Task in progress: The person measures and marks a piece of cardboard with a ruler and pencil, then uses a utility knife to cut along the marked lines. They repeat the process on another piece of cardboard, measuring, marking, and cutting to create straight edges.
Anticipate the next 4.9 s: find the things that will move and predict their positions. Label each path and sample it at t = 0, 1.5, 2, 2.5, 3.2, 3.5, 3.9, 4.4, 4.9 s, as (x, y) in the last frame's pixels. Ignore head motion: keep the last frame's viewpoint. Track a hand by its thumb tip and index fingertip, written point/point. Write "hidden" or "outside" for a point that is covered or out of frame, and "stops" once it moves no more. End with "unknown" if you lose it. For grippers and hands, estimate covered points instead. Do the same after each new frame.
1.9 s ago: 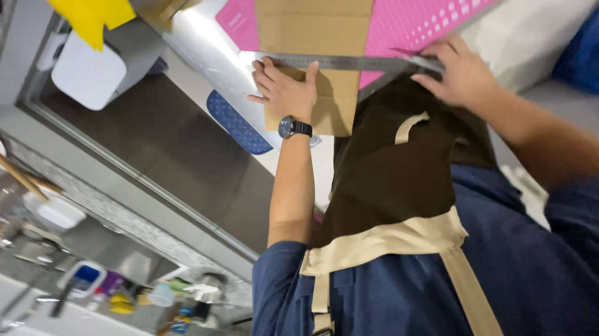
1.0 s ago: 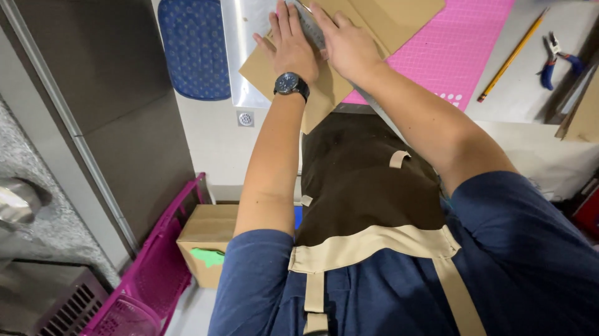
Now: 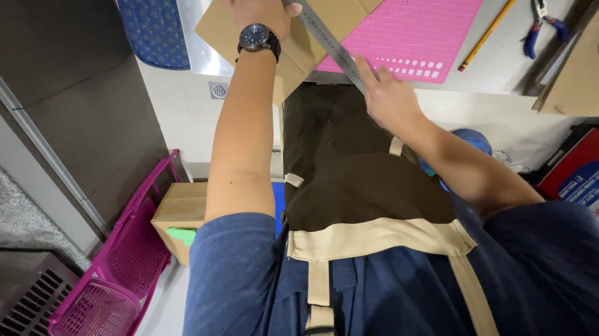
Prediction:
folded cardboard piece with printed, torn label: (298, 33) outside outside outside (233, 4) outside outside outside outside
steel ruler: (332, 47) (315, 18) (341, 2) outside (406, 93) stops
right hand: (374, 92)/(362, 57) (342, 65)/(354, 46) (365, 59)/(374, 35) (395, 45)/(411, 15) outside outside outside outside (351, 2)/(349, 14)

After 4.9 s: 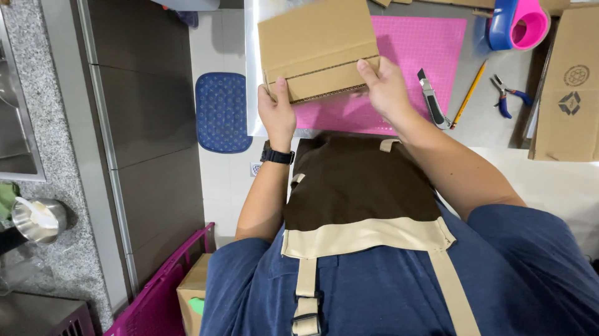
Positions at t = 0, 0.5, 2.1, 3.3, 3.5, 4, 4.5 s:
folded cardboard piece with printed, torn label: (318, 51) (312, 65) (336, 90) (362, 121) (357, 121) (342, 93) (325, 92)
left hand: (279, 79)/(278, 97) (248, 71)/(259, 67) (263, 51)/(309, 42) (336, 153)/(318, 124) (335, 153)/(317, 119) (322, 137)/(308, 84) (298, 123)/(295, 120)
right hand: (359, 62)/(358, 70) (361, 84)/(357, 61) (309, 40)/(313, 35) (441, 138)/(426, 89) (426, 131)/(421, 75) (371, 141)/(360, 130) (470, 85)/(483, 67)

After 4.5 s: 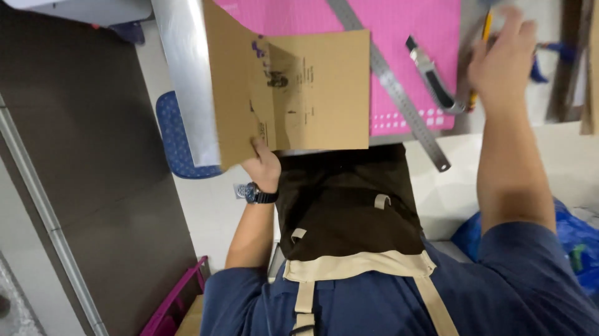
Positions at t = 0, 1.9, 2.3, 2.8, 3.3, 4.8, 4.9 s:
folded cardboard piece with printed, torn label: (285, 91) (306, 91) (321, 97) (311, 104) (275, 87) (281, 108) (282, 107)
yellow pencil: (483, 42) (340, 73) (368, 157) (362, 196) (375, 110) (347, 141) (347, 142)
left hand: (253, 139)/(249, 135) (247, 124)/(232, 120) (283, 148)/(276, 132) (290, 172)/(283, 157) (265, 137)/(254, 126) (270, 140)/(264, 134) (270, 140)/(262, 133)
right hand: (483, 45)/(500, 15) (373, 67)/(358, 57) (356, 124)/(355, 119) (359, 159)/(360, 150) (335, 100)/(331, 100) (312, 130)/(318, 137) (313, 129)/(318, 137)

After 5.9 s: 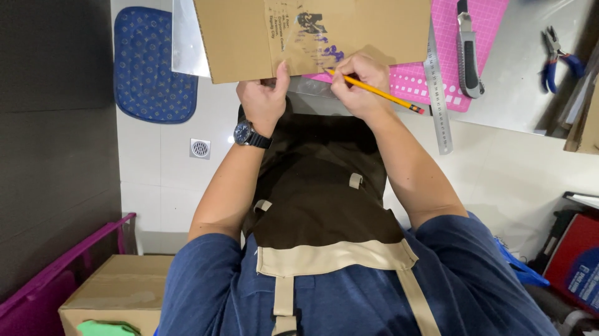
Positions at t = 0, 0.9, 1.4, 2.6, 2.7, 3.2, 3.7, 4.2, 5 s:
folded cardboard piece with printed, torn label: (311, 30) (314, 35) (316, 36) (311, 32) (326, 24) (542, 65) outside stops
yellow pencil: (374, 91) (379, 94) (380, 93) (424, 91) (434, 102) (545, 180) outside (545, 100) (452, 86)
left hand: (283, 64)/(275, 55) (284, 67)/(276, 60) (285, 67)/(278, 61) (289, 83)/(271, 63) (294, 84)/(283, 71) (550, 69)/(529, 61) (459, 56)/(464, 24) outside outside
right hand: (338, 70)/(339, 80) (342, 70)/(344, 81) (345, 70)/(348, 80) (423, 54)/(437, 70) (432, 64)/(450, 78) (575, 155)/(579, 172) outside (592, 79)/outside (455, 67)/(469, 75)

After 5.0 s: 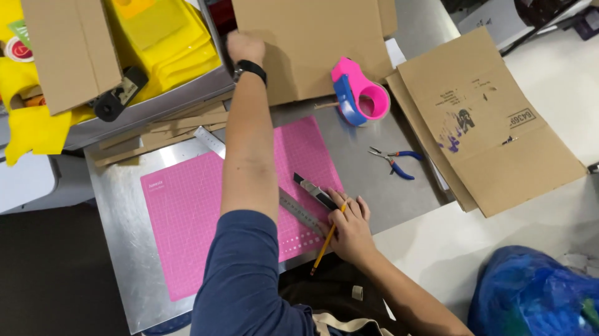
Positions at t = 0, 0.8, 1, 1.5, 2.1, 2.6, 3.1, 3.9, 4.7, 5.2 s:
steel ruler: (292, 207) (292, 207) (292, 207) (292, 207) (292, 207) (292, 207) (292, 207) (257, 304) (244, 322) (248, 318)
grey utility knife: (318, 194) (318, 194) (318, 194) (313, 194) (307, 193) (319, 196) (318, 176) (321, 236) stops
yellow pencil: (328, 238) (330, 230) (329, 222) (328, 208) (325, 217) (324, 212) (317, 198) (336, 306) (306, 309) (306, 307)
plain creased cardboard sheet with side tab: (309, 42) (188, 120) (145, 148) (102, 281) (170, 277) (178, 282) (181, 288) (192, 281) (196, 277) (196, 277)
right hand: (323, 223)/(334, 225) (332, 213)/(337, 214) (326, 212)/(333, 211) (321, 205)/(334, 198) (315, 201)/(325, 208) (327, 200)/(327, 205) (327, 192)/(320, 189) (315, 285)/(332, 288) (291, 307)/(302, 301) (291, 298)/(301, 297)

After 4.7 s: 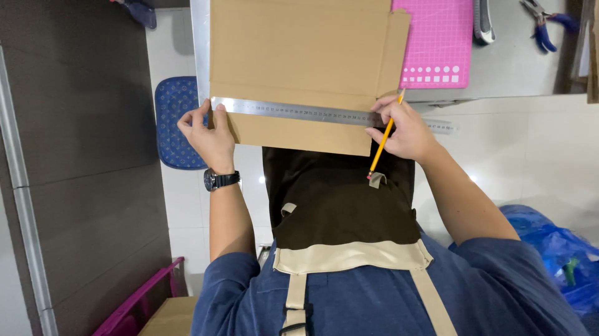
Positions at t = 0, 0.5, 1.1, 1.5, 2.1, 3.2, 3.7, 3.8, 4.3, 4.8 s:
right hand: (369, 130)/(388, 122) (370, 123)/(386, 121) (376, 127)/(392, 125) (386, 125)/(400, 129) (384, 123)/(399, 130) stops

